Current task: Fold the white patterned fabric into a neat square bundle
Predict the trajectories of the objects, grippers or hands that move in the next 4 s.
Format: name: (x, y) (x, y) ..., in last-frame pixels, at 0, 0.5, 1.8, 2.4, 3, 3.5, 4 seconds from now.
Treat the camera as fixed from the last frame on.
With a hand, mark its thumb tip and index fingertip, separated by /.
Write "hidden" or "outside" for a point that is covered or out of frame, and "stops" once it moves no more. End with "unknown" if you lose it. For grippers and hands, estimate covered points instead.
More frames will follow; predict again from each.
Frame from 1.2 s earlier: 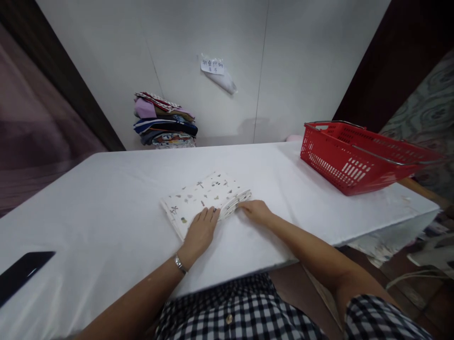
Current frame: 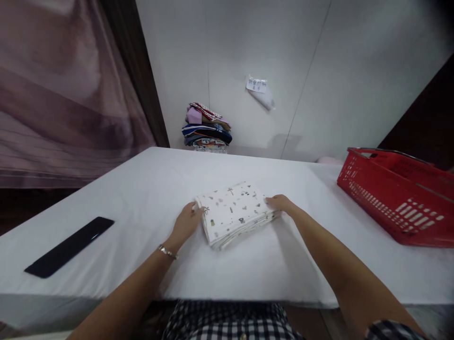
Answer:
white patterned fabric: (235, 212) (237, 211) (243, 208) stops
left hand: (203, 208)/(199, 204) (206, 198)/(202, 197) (215, 188)/(214, 191) (214, 187)/(213, 190) (217, 195)/(214, 202) (214, 207)/(213, 210) (214, 208)/(211, 203)
right hand: (266, 199)/(269, 204) (263, 200)/(269, 203) (254, 197)/(257, 189) (253, 197)/(255, 189) (254, 197)/(255, 191) (241, 199)/(243, 191) (218, 190)/(216, 188)

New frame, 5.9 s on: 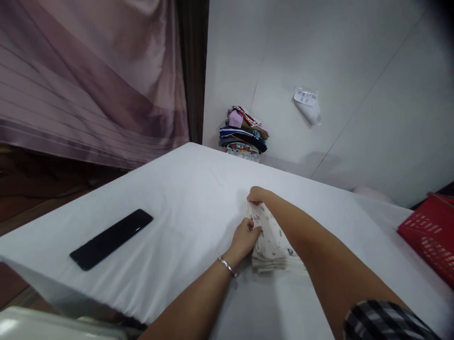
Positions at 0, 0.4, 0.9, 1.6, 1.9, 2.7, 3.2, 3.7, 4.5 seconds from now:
white patterned fabric: (281, 237) (281, 238) (282, 240) (290, 234) (297, 240) (303, 248) stops
left hand: (259, 228)/(254, 229) (258, 228)/(254, 228) (259, 228)/(254, 229) (258, 228)/(254, 228) (258, 229)/(252, 230) (260, 251)/(254, 260) (261, 249)/(256, 257) (263, 259)/(259, 268) (271, 266)/(260, 277)

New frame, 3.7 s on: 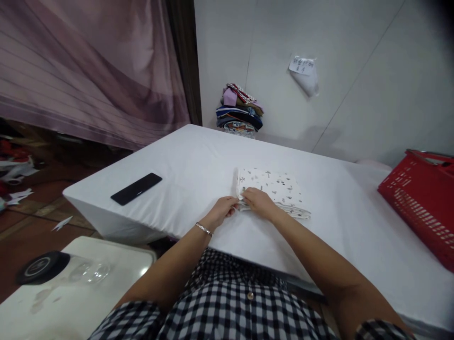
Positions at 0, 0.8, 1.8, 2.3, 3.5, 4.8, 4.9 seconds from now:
left hand: (240, 200)/(237, 205) (247, 205)/(240, 214) (241, 202)/(237, 203) (242, 196)/(237, 195) (241, 196)/(237, 190) stops
right hand: (245, 199)/(241, 198) (249, 195)/(243, 193) (247, 201)/(242, 201) (242, 205)/(238, 202) (303, 202)/(310, 209) unknown

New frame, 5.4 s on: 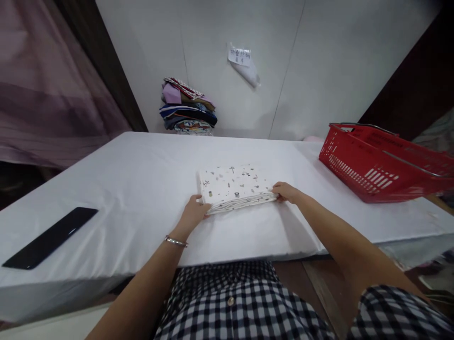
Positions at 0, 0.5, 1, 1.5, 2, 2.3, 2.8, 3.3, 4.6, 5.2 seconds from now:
left hand: (212, 205)/(202, 196) (212, 205)/(202, 197) (210, 208)/(202, 198) (225, 198)/(220, 187) (208, 180)/(206, 180) (208, 180)/(202, 183) (203, 180)/(201, 185) (202, 171)/(200, 177) (222, 182)/(214, 174) (225, 196)/(218, 184)
right hand: (271, 191)/(272, 189) (262, 186)/(260, 178) (245, 213)/(240, 199) (247, 183)/(248, 175) (250, 186)/(251, 178) (250, 186)/(251, 178) (250, 186)/(250, 178) (248, 185)/(250, 177) (237, 183)/(241, 175) (237, 192)/(239, 182)

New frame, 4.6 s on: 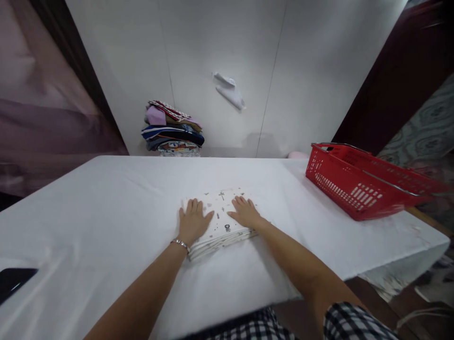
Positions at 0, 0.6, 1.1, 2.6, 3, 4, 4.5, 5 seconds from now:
white patterned fabric: (221, 216) (222, 217) (224, 217) (225, 218) (226, 218) (225, 225) (225, 219) (216, 165)
left hand: (211, 212)/(202, 202) (215, 229)/(206, 215) (198, 223)/(189, 215) (200, 233)/(183, 223) (201, 234)/(188, 223) (198, 203)/(198, 194) (195, 191)/(197, 187) (185, 191)/(188, 187)
right hand: (228, 212)/(231, 200) (228, 223)/(230, 209) (255, 204)/(258, 198) (259, 210)/(258, 204) (259, 211)/(259, 203) (243, 201)/(233, 192) (247, 194)/(241, 188) (258, 176)/(253, 176)

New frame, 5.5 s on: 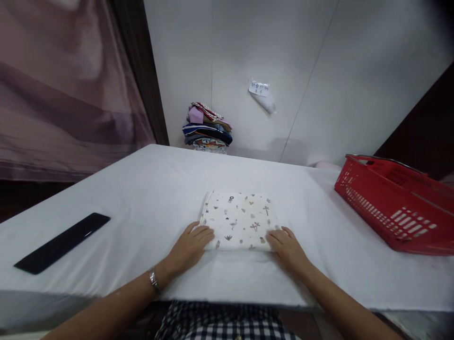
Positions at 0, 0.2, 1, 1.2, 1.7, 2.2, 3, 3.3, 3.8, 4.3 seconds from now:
left hand: (203, 249)/(217, 241) (215, 241)/(219, 230) (205, 200)/(206, 199) (207, 200)/(207, 202) (206, 202)/(207, 198) (205, 202)/(207, 199) (204, 203)/(207, 201) (204, 203)/(207, 200) (203, 202)/(207, 200) (208, 202)/(208, 199)
right hand: (279, 248)/(264, 240) (269, 246)/(260, 232) (247, 206)/(247, 201) (229, 199)/(226, 202) (211, 201)/(214, 206) (209, 199)/(211, 202) (208, 202)/(210, 202) (208, 201)/(209, 200) (208, 201)/(207, 200) (212, 209)/(210, 209)

